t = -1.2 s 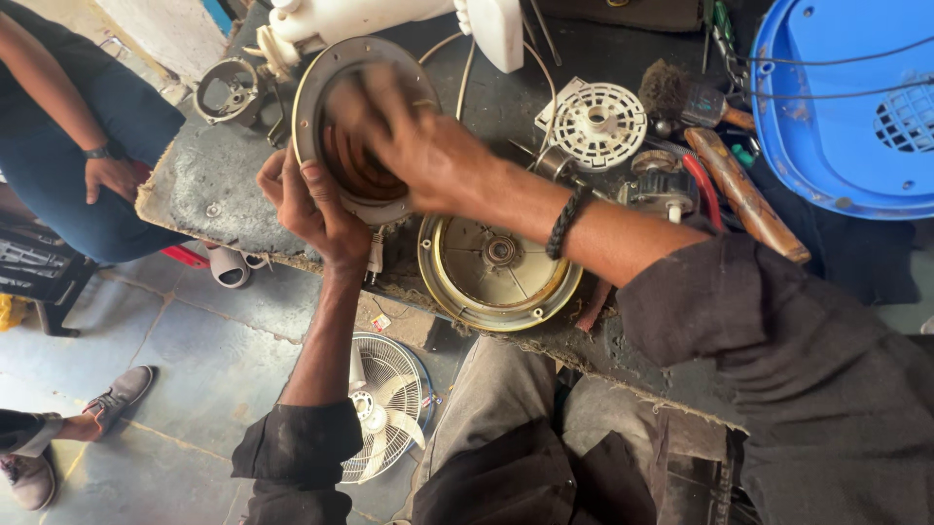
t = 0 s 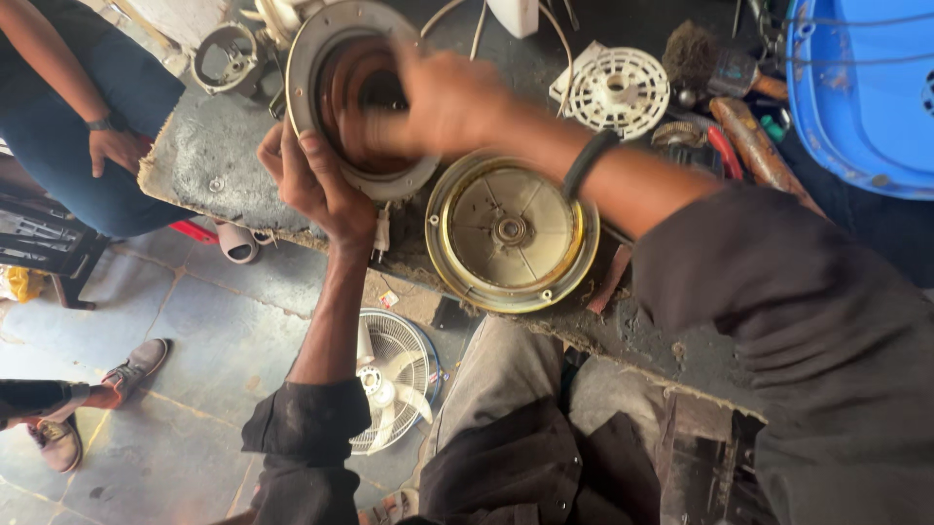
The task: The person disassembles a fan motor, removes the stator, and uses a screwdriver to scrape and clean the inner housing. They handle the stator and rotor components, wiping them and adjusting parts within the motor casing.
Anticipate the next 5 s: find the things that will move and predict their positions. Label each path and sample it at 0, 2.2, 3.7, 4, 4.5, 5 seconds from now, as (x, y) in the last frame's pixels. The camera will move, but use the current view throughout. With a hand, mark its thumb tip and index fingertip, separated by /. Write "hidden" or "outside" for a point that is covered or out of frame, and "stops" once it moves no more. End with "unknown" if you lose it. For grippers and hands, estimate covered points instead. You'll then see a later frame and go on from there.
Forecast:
left hand: (310, 137)/(306, 104) (314, 125)/(302, 93) (309, 114)/(300, 83) (310, 114)/(305, 87) (305, 114)/(307, 89) (296, 114)/(316, 107)

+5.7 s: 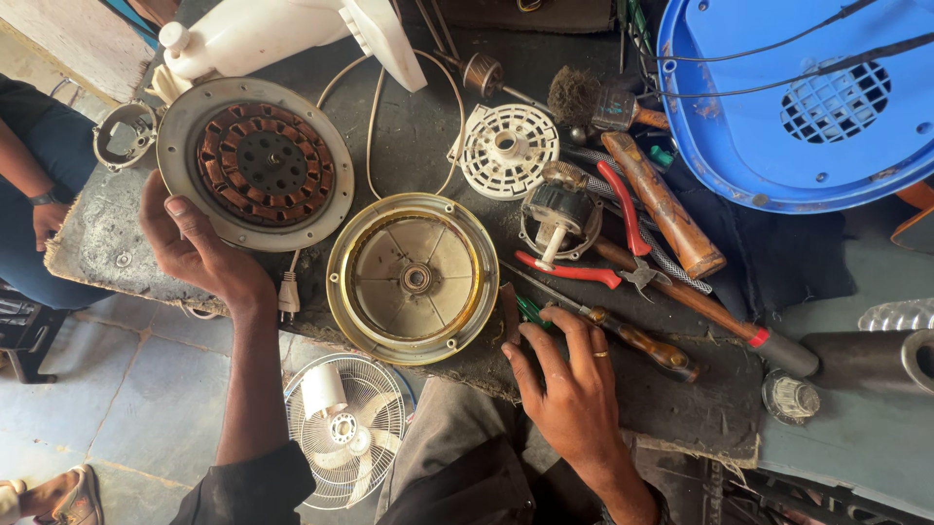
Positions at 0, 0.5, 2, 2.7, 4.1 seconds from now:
left hand: (174, 202)/(165, 172) (169, 204)/(172, 174) (183, 205)/(197, 180) (198, 215)/(184, 180) (193, 209)/(191, 177)
right hand: (506, 352)/(524, 328) (507, 351)/(525, 328) (394, 335)/(396, 255) (277, 223)/(248, 105) (269, 197)/(285, 94)

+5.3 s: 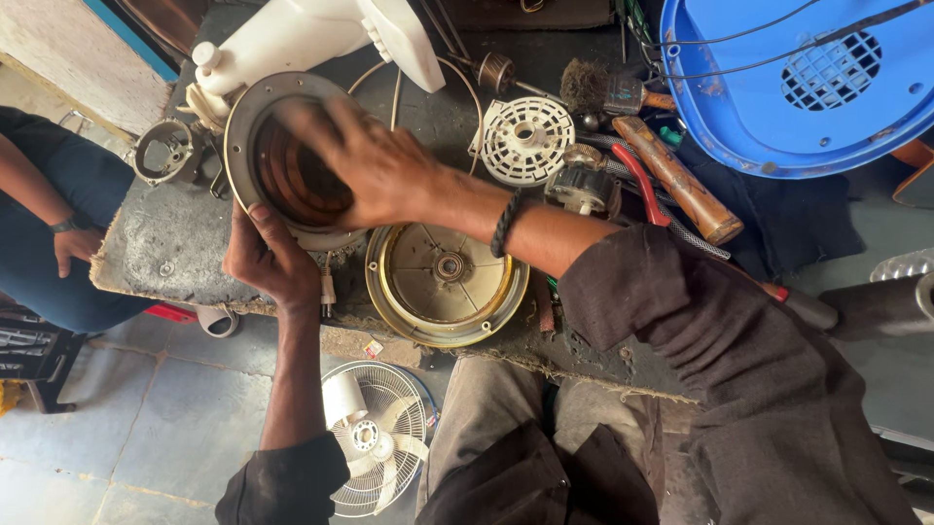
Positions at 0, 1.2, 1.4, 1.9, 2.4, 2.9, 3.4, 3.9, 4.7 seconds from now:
left hand: (258, 207)/(243, 174) (255, 213)/(238, 181) (254, 213)/(241, 184) (274, 205)/(278, 187) (259, 210)/(245, 180) (259, 211)/(249, 183) (262, 216)/(249, 186) (258, 216)/(249, 188) (225, 223)/(216, 195)
right hand: (338, 208)/(302, 109) (305, 158)/(361, 120) (307, 217)/(302, 74) (354, 228)/(308, 155) (332, 210)/(331, 106) (314, 150)/(371, 107) (352, 202)/(269, 149) (313, 123)/(398, 160) (645, 345)/(653, 329)

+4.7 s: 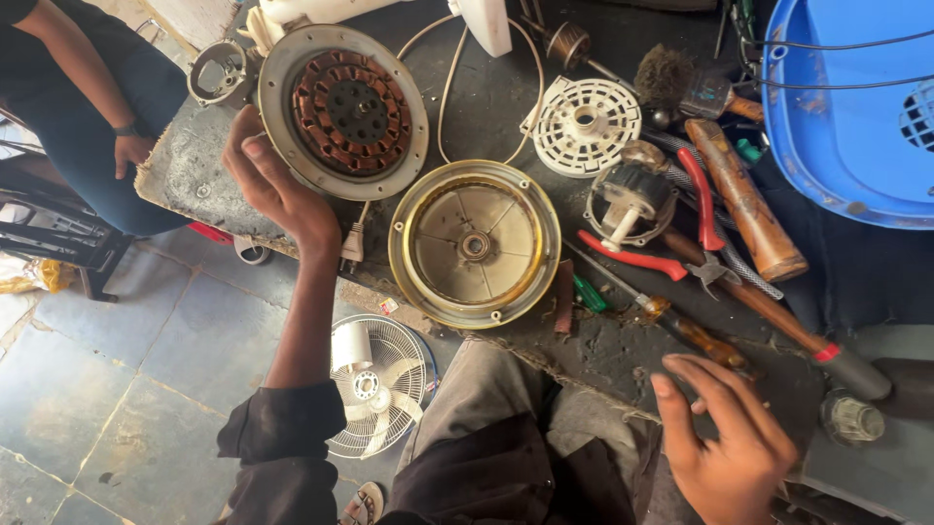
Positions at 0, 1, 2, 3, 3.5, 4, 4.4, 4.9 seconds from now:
small green-handled screwdriver: (584, 287) (584, 287) (584, 287) (581, 293) (554, 291) (516, 283) (515, 283) (521, 288)
left hand: (252, 146)/(252, 114) (237, 143)/(266, 119) (242, 136)/(288, 149) (242, 134)/(288, 145) (246, 133)/(289, 138) stops
right hand: (659, 373)/(672, 358) (660, 339)/(672, 341) (659, 338)/(672, 340) (584, 308)/(601, 286) (571, 323)/(593, 299) (528, 310)/(547, 291) (528, 312)/(545, 290) (540, 316)/(548, 292)

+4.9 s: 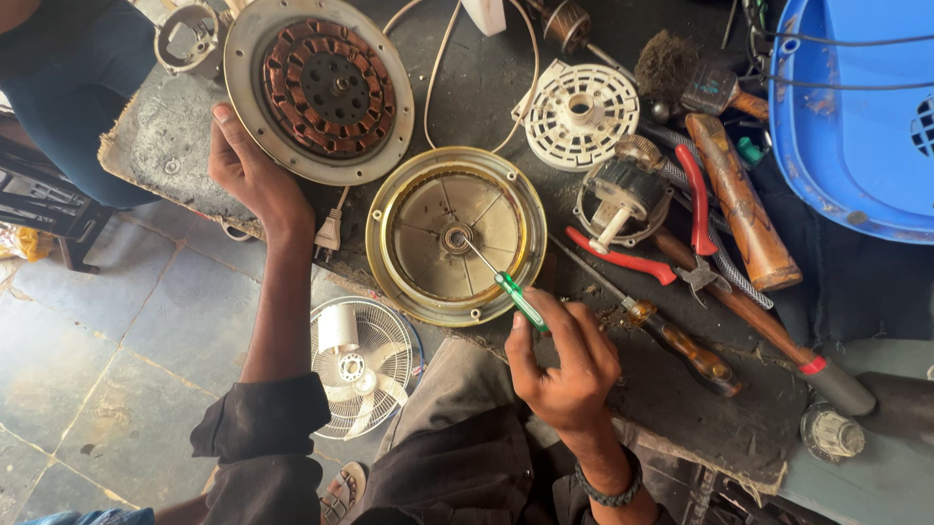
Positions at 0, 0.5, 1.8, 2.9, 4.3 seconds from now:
small green-handled screwdriver: (506, 281) (496, 274) (498, 271) (496, 262) (501, 264)
left hand: (219, 113)/(266, 117) (217, 110)/(266, 117) (221, 110)/(270, 114) (212, 114)/(261, 121) (237, 87)/(244, 69)
right hand: (523, 312)/(532, 288) (518, 305)/(523, 282) (519, 304)/(526, 280) (507, 296)/(524, 276) (515, 298)/(532, 276)

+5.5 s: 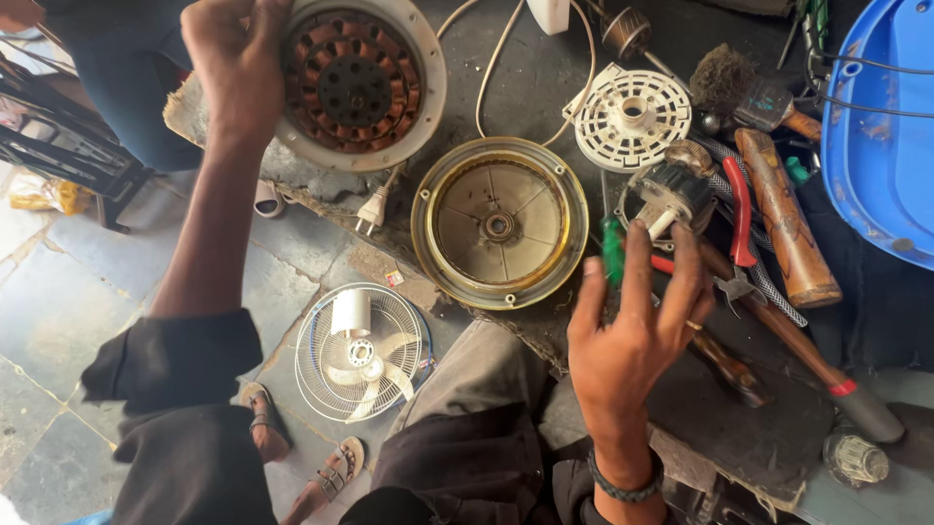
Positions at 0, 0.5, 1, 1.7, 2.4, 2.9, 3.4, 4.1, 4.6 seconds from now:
grey motor cover with copper-wound stator: (353, 82) (357, 85) (370, 88) (367, 89) (367, 90) (359, 96) (367, 93) (369, 90) (379, 81)
left hand: outside/(280, 25) outside (319, 6)/(324, 36) (323, 7)/(337, 27) (308, 9)/(316, 25) (286, 18)/(289, 20) (323, 20)/(320, 43) (317, 16)/(325, 27) outside/(332, 22)
right hand: (596, 266)/(634, 235) (329, 162)/(442, 50) (370, 144)/(368, 48) (380, 131)/(386, 35) (343, 151)/(385, 29) (381, 130)/(325, 45) (329, 146)/(427, 50) (354, 143)/(379, 35) (353, 90)/(463, 31)

